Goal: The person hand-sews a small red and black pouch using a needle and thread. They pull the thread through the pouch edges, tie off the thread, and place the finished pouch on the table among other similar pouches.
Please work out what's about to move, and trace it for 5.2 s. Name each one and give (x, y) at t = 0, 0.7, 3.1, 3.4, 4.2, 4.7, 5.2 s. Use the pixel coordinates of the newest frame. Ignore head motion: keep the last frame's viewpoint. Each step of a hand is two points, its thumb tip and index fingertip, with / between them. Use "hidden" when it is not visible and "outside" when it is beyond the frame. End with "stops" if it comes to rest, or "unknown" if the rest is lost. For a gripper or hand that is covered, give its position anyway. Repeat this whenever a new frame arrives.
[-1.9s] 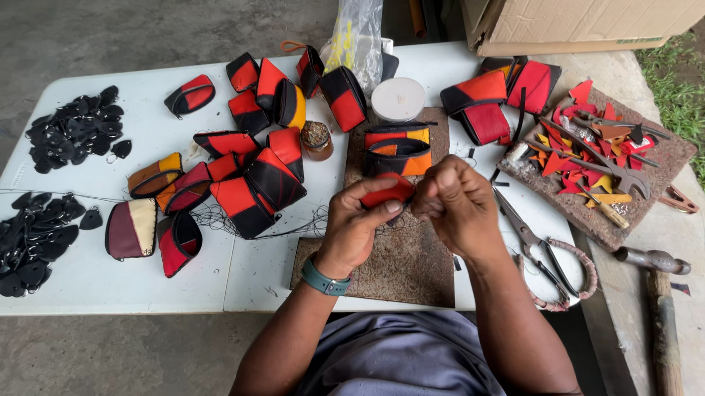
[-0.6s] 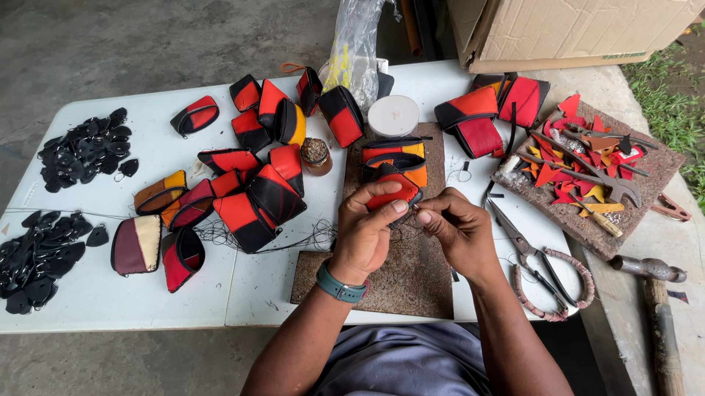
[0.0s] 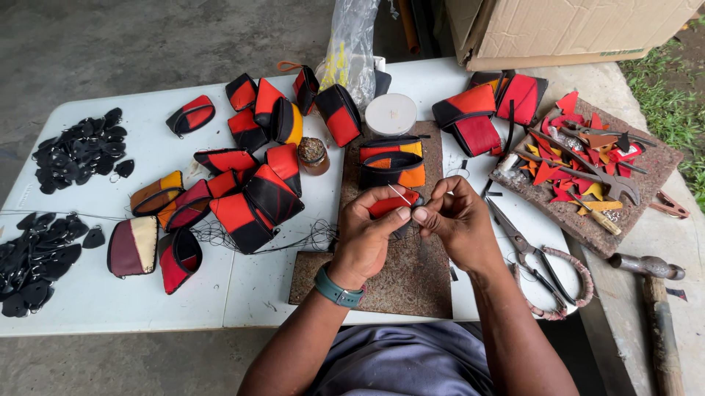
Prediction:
red and black leather pouch: (394, 205) (383, 203) (295, 176) (314, 177) (298, 162) (357, 177) (360, 166)
black sewing thread: (416, 225) (415, 219) (362, 236) (365, 238) (361, 236) (379, 233) (380, 230)
left hand: (406, 210)/(403, 191) (399, 211)/(390, 188) (305, 182)/(296, 161) (315, 182)/(311, 162) (304, 174)/(303, 151) (361, 186)/(361, 164) (366, 188)/(362, 168)
right hand: (415, 209)/(429, 194) (463, 185)/(470, 170) (642, 179)/(662, 162) (545, 192)/(560, 160) (621, 159)/(615, 167) (441, 196)/(442, 173) (401, 203)/(399, 195)

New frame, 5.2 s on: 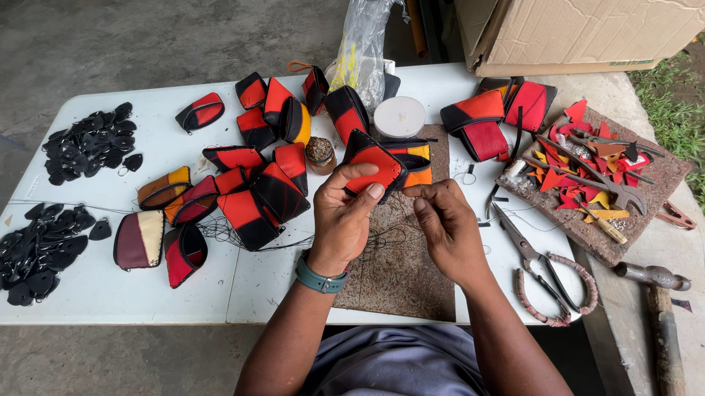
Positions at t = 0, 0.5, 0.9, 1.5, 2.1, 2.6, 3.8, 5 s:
red and black leather pouch: (372, 167) (368, 167) (366, 167) (382, 182) (388, 175) (379, 180) (402, 222) (389, 203)
sewing needle: hidden hidden hidden hidden (438, 190) hidden (425, 232) hidden
black sewing thread: (390, 231) (384, 233) (385, 234) (415, 228) (410, 229) (400, 232) (437, 238) (413, 230)
left hand: (378, 189)/(375, 168) (381, 190)/(376, 174) (383, 192)/(379, 178) (396, 198)/(389, 170) (399, 196)/(390, 166) (394, 201)/(396, 188) (407, 249)/(413, 208) (398, 218)/(391, 190)
right hand: (412, 205)/(410, 197) (385, 217)/(390, 208) (390, 212)/(396, 207) (462, 199)/(456, 193) (453, 195)/(449, 187) (469, 231)/(464, 227) (452, 224)/(425, 218) (449, 214)/(438, 196)

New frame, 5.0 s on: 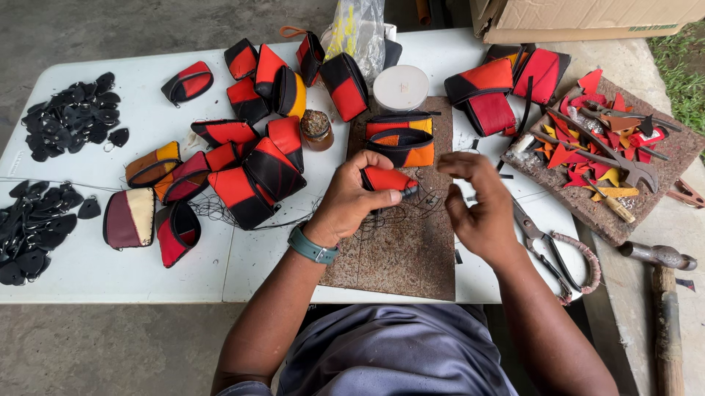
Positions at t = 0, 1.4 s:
red and black leather pouch: (388, 180) (373, 172)
left hand: (397, 196)/(391, 166) (383, 186)/(375, 159)
right hand: (452, 192)/(441, 173) (513, 161)/(522, 165)

